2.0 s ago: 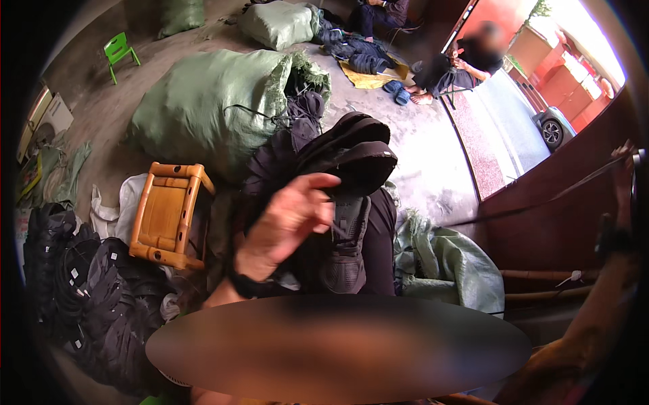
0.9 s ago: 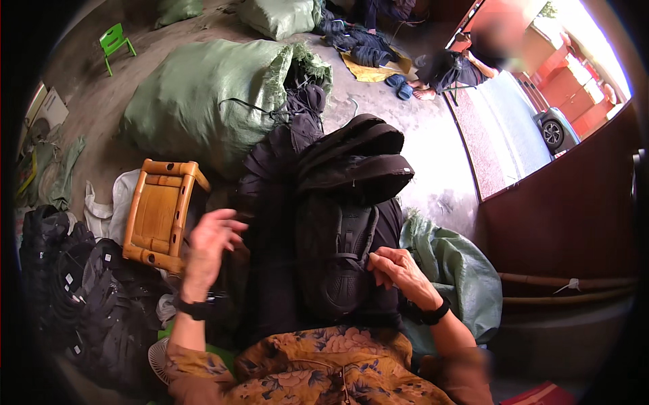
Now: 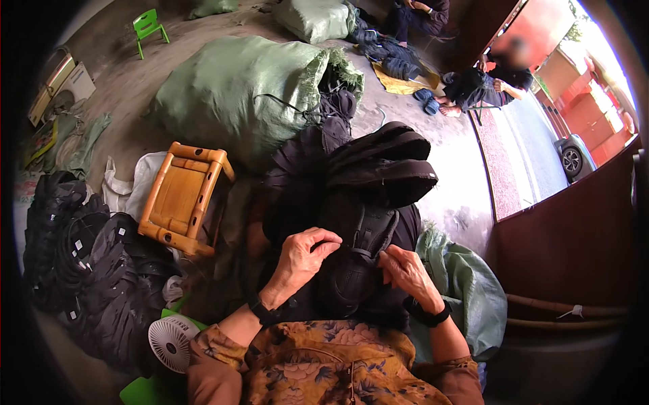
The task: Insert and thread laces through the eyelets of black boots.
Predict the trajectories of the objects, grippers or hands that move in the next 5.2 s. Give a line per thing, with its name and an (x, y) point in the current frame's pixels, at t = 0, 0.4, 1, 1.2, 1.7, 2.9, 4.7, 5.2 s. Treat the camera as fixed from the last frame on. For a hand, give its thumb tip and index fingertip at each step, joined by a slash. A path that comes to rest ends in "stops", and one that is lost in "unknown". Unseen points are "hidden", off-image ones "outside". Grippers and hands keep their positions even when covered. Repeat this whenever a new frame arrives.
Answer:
black boot upper: (355, 255) (356, 255) (353, 261) (356, 260) (350, 267) (349, 259) (352, 263) (349, 258)
black shoelace: (360, 252) (362, 253) (389, 274) (384, 276) (384, 280) (387, 256) (421, 253) (356, 250)
left hand: (336, 245)/(339, 240) (341, 243)/(341, 245) (354, 241)/(353, 241) (342, 253)/(348, 250) (349, 263)/(350, 259) (345, 252)/(341, 249) (359, 233)/(364, 235) (188, 154)/(192, 156)
right hand: (383, 253)/(383, 266) (383, 252)/(381, 266) (386, 257)/(389, 241) (378, 264)/(384, 254) (382, 239)/(384, 241) (407, 256)/(404, 255) (627, 195)/(623, 179) (491, 249)/(490, 245)

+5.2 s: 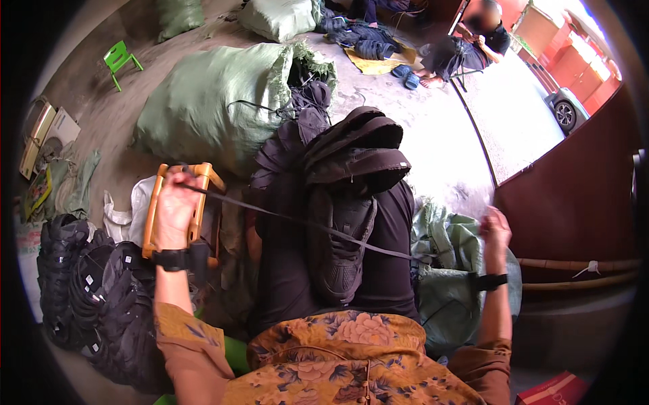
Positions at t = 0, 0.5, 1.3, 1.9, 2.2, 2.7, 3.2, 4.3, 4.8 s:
black shoelace: (343, 236) (330, 241) (346, 240) (347, 240) (348, 240) (351, 241) (375, 262) (462, 216) (371, 231)
left hand: (169, 173)/(174, 174) (126, 233)/(131, 231) (321, 236)/(318, 234) (325, 231)/(323, 231) (327, 238)/(326, 241) (327, 237)/(329, 236) (327, 233)/(330, 229) (350, 251)/(347, 241) (352, 258)/(342, 254)
right hand: (491, 215)/(488, 210) (372, 242)/(374, 243) (367, 241)/(374, 241) (366, 241)/(373, 241) (366, 241)/(373, 242) (366, 241)/(372, 239) (376, 238)/(371, 224) (604, 174)/(599, 170) (388, 227)/(386, 228)

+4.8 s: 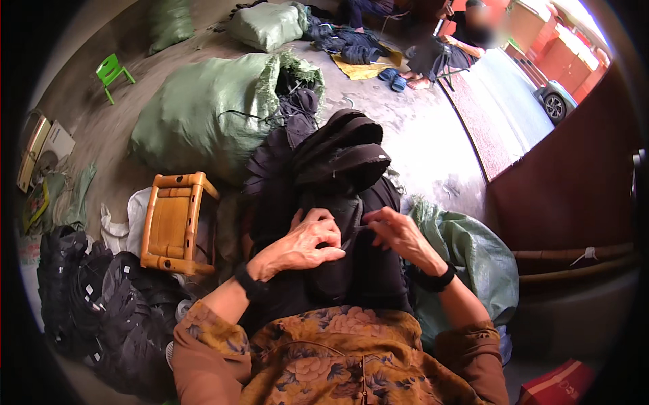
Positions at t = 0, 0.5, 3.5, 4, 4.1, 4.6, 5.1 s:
black shoelace: (359, 229) (372, 238) (363, 232) (345, 237) (346, 237) (335, 237) (333, 238)
left hand: (341, 256)/(332, 253) (340, 238)/(336, 231) (329, 204)/(327, 191) (335, 210)/(334, 185) (339, 209)/(334, 186) (337, 210)/(339, 200) (345, 209)/(338, 202)
right hand: (375, 224)/(373, 225) (396, 202)/(389, 203) (394, 234)/(388, 231) (356, 241)/(356, 236) (355, 239)/(356, 234) (348, 234)/(351, 233) (338, 230)/(344, 234)

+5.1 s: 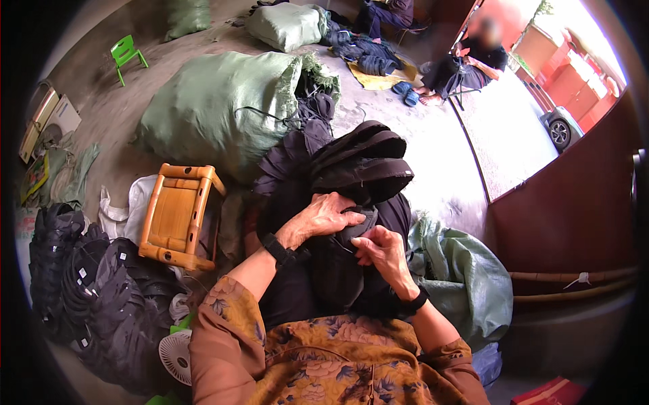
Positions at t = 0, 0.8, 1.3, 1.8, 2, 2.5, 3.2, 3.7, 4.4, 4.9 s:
black shoelace: (347, 246) (403, 156) (306, 215) (306, 237) (336, 242) (348, 247) (335, 230) (281, 236) (348, 245) (348, 246)
left hand: (362, 219)/(354, 211) (333, 212)/(339, 213) (240, 161)/(251, 160) (246, 185)/(252, 182) (320, 224)/(324, 217) (341, 246)/(342, 236) (313, 226)/(316, 225) (137, 197)/(137, 190) (334, 228)/(338, 225) (335, 234)/(336, 230)
right hand: (353, 239)/(357, 243) (500, 164)/(449, 150) (382, 222)/(377, 208) (365, 255)/(368, 239) (368, 255)/(368, 243) (368, 253)/(362, 241) (360, 245)/(360, 237) (369, 218)/(366, 205) (365, 212)/(356, 205) (364, 212)/(355, 204)

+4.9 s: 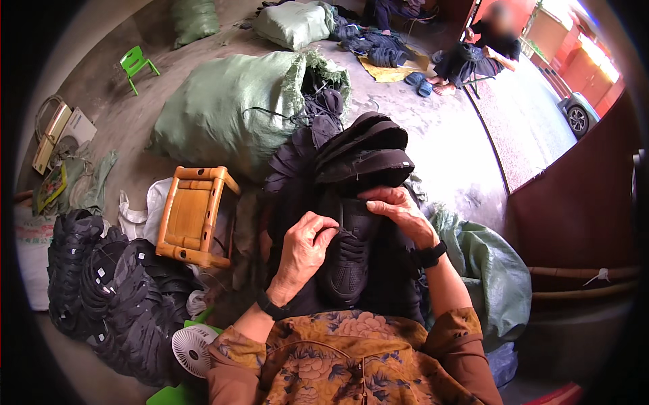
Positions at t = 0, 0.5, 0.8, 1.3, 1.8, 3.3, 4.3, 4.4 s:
black shoelace: (349, 241) (353, 245) (354, 247) (356, 248) (362, 238) (362, 237) stops
left hand: (335, 229)/(336, 226) (344, 233)/(346, 226) (336, 237)/(338, 236) (351, 234)/(352, 232) (352, 233)/(351, 230) (347, 233)/(342, 229) (314, 222)/(320, 234) (310, 226)/(313, 238)
right hand: (366, 206)/(359, 198) (367, 205)/(359, 198) (367, 206)/(360, 199) (367, 208)/(359, 199) (394, 212)/(388, 203) (388, 226)/(393, 232) (463, 209)/(453, 216) (466, 210)/(455, 216)

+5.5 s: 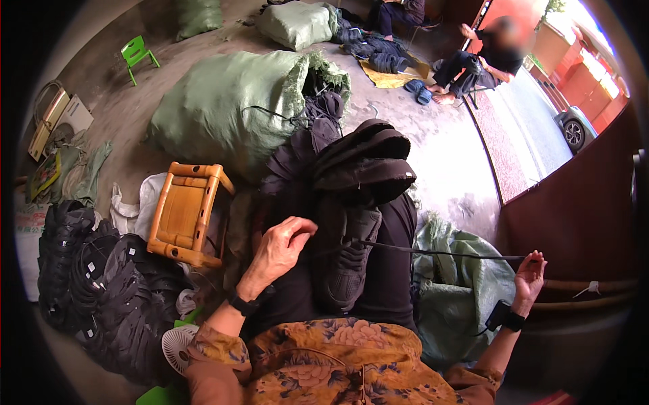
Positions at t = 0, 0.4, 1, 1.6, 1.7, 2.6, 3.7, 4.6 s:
black shoelace: (380, 246) (387, 250) (373, 245) (386, 244) (386, 243) (381, 248) (356, 245) (355, 243)
left hand: (309, 234)/(315, 229) (345, 236)/(345, 232) (330, 258)/(323, 246) (340, 244)/(334, 243) (346, 244)/(333, 243) (319, 215)/(327, 208) (195, 198)/(199, 196) (297, 228)/(297, 227)
right hand: (545, 261)/(541, 256) (508, 252)/(507, 241) (462, 253)/(460, 244) (511, 252)/(509, 247) (530, 255)/(528, 250) (523, 260)/(520, 254) (388, 246)/(387, 244) (376, 244)/(379, 245)

